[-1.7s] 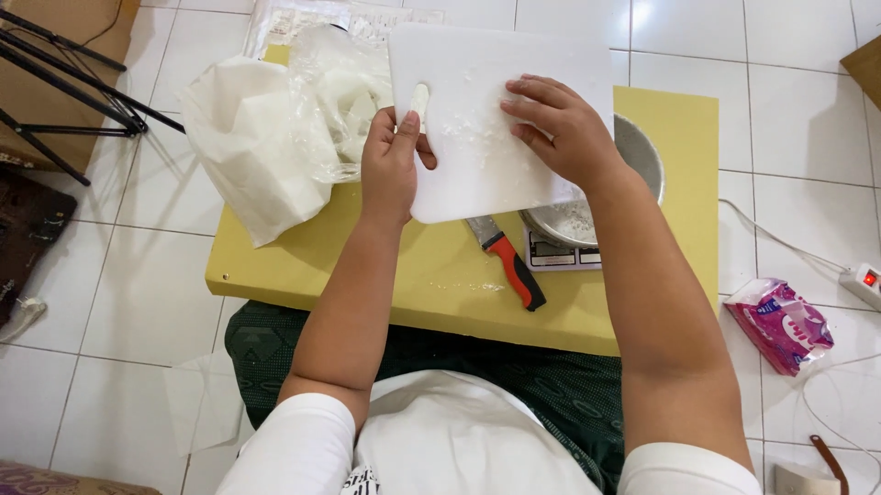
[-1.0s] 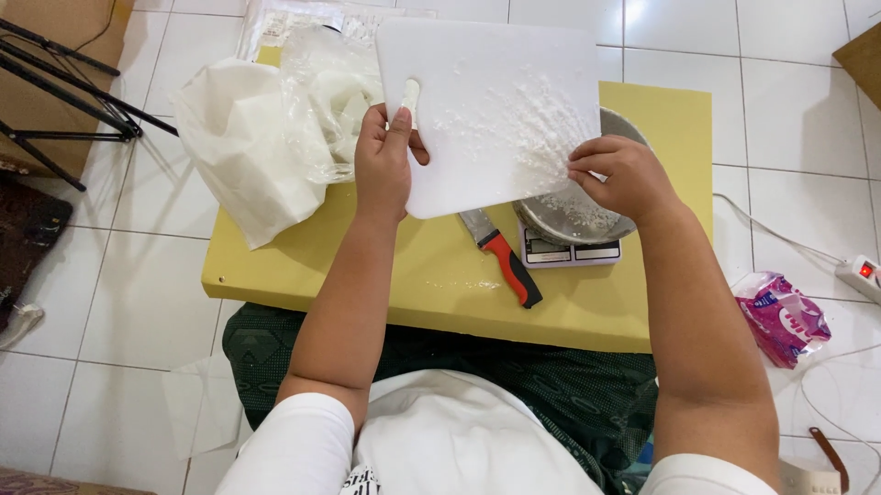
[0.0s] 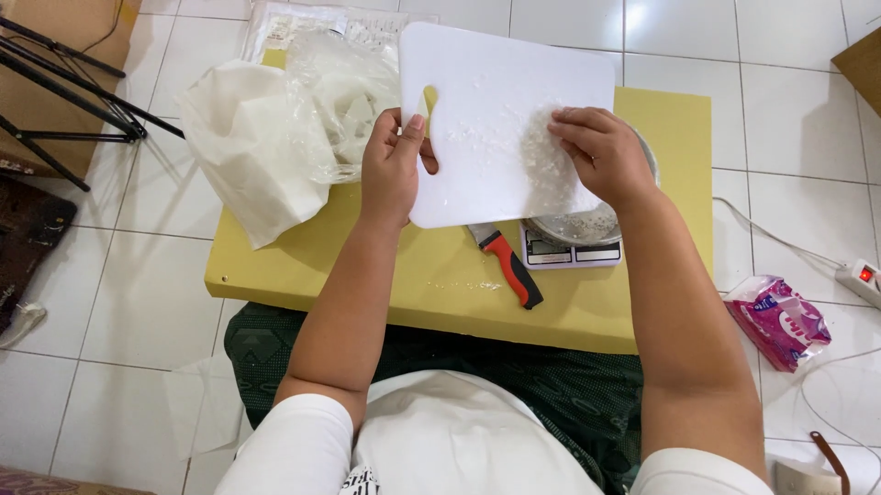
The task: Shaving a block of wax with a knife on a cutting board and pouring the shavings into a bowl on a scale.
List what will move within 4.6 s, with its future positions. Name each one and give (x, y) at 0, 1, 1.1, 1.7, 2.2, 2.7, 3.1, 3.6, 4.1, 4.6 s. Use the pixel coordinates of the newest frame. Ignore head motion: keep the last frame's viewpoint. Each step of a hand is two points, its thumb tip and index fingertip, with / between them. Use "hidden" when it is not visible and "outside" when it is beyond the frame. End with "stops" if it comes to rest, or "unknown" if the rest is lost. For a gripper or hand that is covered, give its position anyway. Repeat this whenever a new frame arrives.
white plastic cutting board: (505, 127) (506, 117) (505, 116) (502, 123) (508, 112) (507, 113) (503, 109) (485, 117) (442, 153) (416, 186)
left hand: (412, 118)/(422, 122) (419, 106)/(424, 116) (417, 105)/(424, 116) (421, 99)/(420, 118) (432, 83)/(432, 99) (436, 78)/(436, 95) (432, 79)/(435, 91) (396, 99)/(399, 109) (329, 168)/(336, 170) (303, 212)/(311, 213)
right hand: (560, 139)/(551, 130) (588, 143)/(571, 135) (584, 142)/(565, 137) (569, 153)/(545, 155) (585, 156)/(554, 161) (604, 166)/(577, 163) (600, 167)/(575, 165) (596, 162)/(585, 157) (590, 167)/(582, 160) (568, 185)/(569, 178)

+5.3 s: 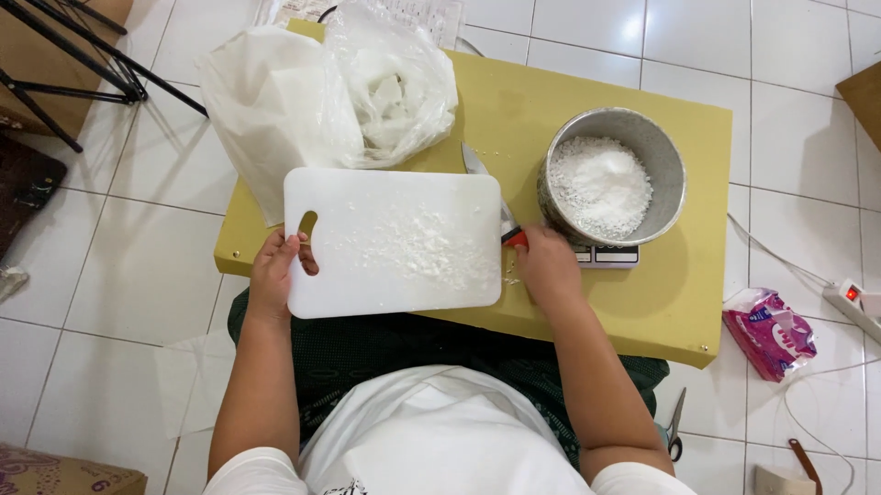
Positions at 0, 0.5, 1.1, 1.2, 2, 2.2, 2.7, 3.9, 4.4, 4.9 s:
white plastic cutting board: (395, 241) (396, 257) (438, 234) (440, 227) (475, 211) (481, 207) (477, 201) stops
knife with red and black handle: (508, 228) (518, 221) (505, 225) (503, 221) (519, 197) (525, 194) (524, 186) stops
metal bowl: (613, 177) (613, 177) (613, 177) (613, 177) (643, 171) (652, 171) (655, 170) (661, 162) (685, 146) (696, 142)
digital kitchen scale: (603, 254) (603, 254) (603, 254) (603, 254) (619, 245) (625, 246) (631, 247) (629, 234) (648, 219) (657, 216)
left hand: (293, 237)/(299, 238) (297, 247)/(305, 250) (353, 222)/(360, 224) (354, 213)/(360, 216) (392, 192)/(386, 193) (398, 185)/(391, 196) (478, 200)/(470, 181) (586, 249)/(579, 205) (610, 231)/(600, 188) (613, 228)/(604, 185)
right hand: (519, 248)/(526, 234) (518, 239)/(526, 227) (508, 245)/(515, 229) (505, 243)/(512, 226) (517, 216)/(529, 203) (524, 213)/(534, 199) (539, 220)/(548, 206) (601, 255)/(668, 225) (621, 236)/(688, 212) (628, 235)/(698, 215)

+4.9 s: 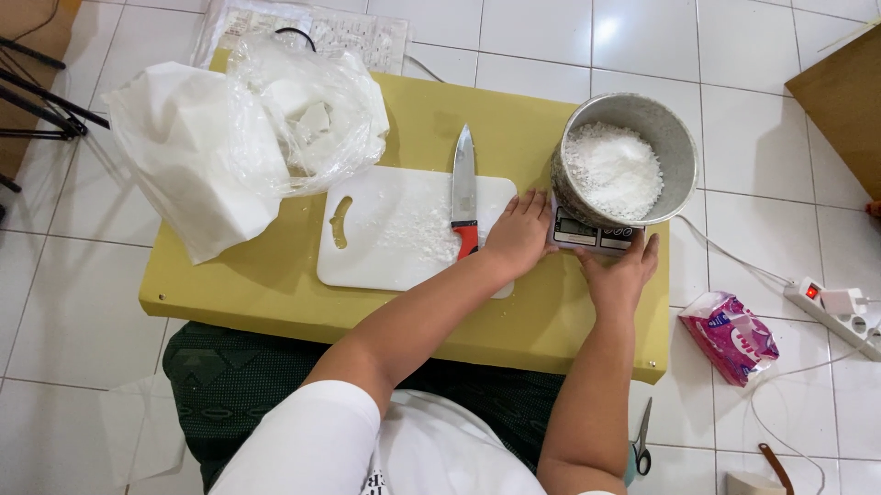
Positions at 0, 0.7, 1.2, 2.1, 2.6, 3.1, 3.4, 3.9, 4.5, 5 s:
metal bowl: (625, 161) (605, 157) stops
white wax block: hidden hidden hidden (314, 117) (318, 118) (321, 117) (317, 116) (321, 114) (322, 118) (360, 152)
left hand: (556, 248)/(546, 205) (387, 250)/(374, 223) (380, 240)/(366, 212) (326, 139)/(330, 134) (320, 138)/(321, 138) (328, 146)/(327, 140) (335, 168)/(321, 129) (331, 151)/(323, 126) (333, 142)/(302, 99) (374, 175)/(340, 126)
right hand: (572, 254)/(640, 230) (444, 267)/(466, 230) (435, 256)/(457, 224) (340, 134)/(333, 125) (342, 156)/(334, 132) (335, 156)/(337, 140) (328, 142)/(334, 133) (331, 138)/(334, 127) (348, 118)/(347, 97) (388, 144)/(391, 124)

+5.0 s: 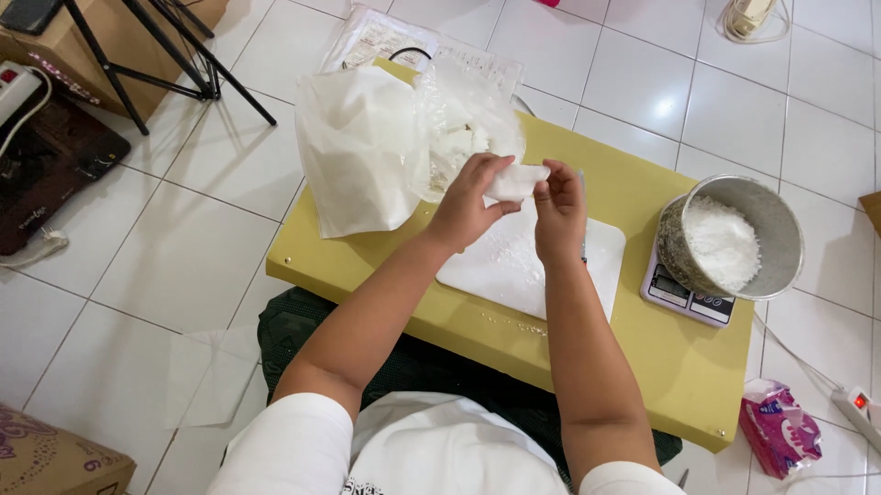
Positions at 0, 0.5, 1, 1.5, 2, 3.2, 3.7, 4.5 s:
knife with red and black handle: (584, 253) (584, 253) (584, 253) (582, 256) (577, 259) (565, 264) stops
white wax block: (516, 183) (527, 256) (527, 262) (521, 268) (523, 263) (526, 275) stops
left hand: (522, 206)/(511, 158) (529, 267)/(527, 242) (530, 276)/(529, 259) (530, 276)/(528, 260) (526, 273)/(526, 258) (523, 238)/(522, 220) (518, 243)/(517, 226) (516, 242)/(517, 229)
right hand: (544, 182)/(550, 165) (546, 248)/(547, 235) (532, 261)/(525, 249) (570, 262)/(582, 246) (564, 278)/(576, 258) (596, 295)/(581, 290) (572, 294)/(574, 291) (556, 285)/(573, 293)

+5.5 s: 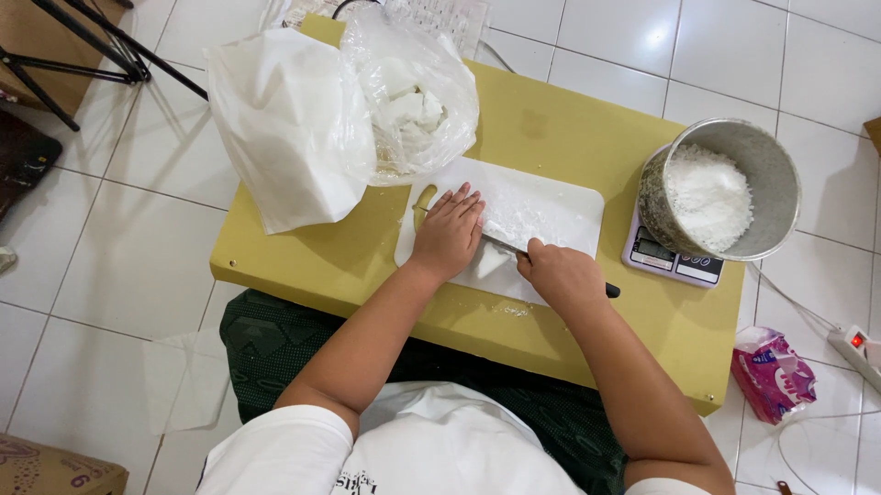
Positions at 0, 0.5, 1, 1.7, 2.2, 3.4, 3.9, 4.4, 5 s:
knife with red and black handle: (513, 249) (512, 248) (513, 250) (509, 252) (508, 251) (523, 239) (527, 235) (527, 241) (522, 246)
left hand: (481, 220)/(483, 206) (480, 220)/(481, 205) (479, 219)/(479, 203) (477, 224)/(477, 207) (477, 223)/(478, 206) (495, 295)/(488, 268) (498, 245)/(499, 219) (492, 201)/(493, 189) (483, 207)/(484, 197)
right hand: (529, 266)/(541, 268) (529, 266)/(542, 267) (522, 262)/(544, 271) (521, 265)/(538, 272) (519, 265)/(537, 272) (526, 250)/(549, 262) (537, 249)/(554, 258) (557, 260)/(561, 260) (566, 273)/(556, 268)

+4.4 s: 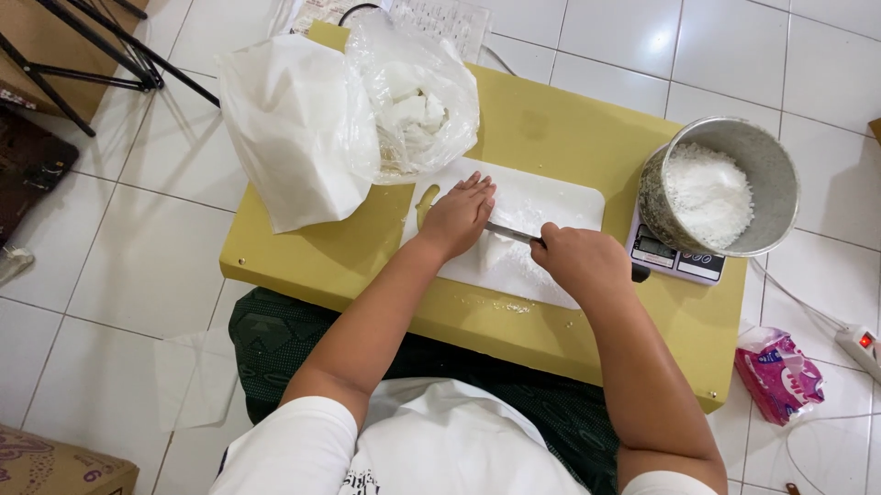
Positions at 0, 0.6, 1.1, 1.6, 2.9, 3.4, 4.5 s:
knife with red and black handle: (527, 238) (522, 242) (515, 242) (514, 245) (515, 240) (511, 251) (505, 253)
left hand: (493, 199)/(494, 188) (485, 206)/(486, 197) (479, 210)/(483, 199) (478, 210)/(480, 200) (478, 206)/(481, 191) (480, 210)/(482, 204) (474, 216)/(477, 206)
right hand: (557, 256)/(562, 256) (567, 269)/(556, 264) (544, 260)/(546, 256) (556, 271)/(547, 265) (527, 252)/(548, 259) (530, 271)/(544, 276) (534, 279)/(534, 277)

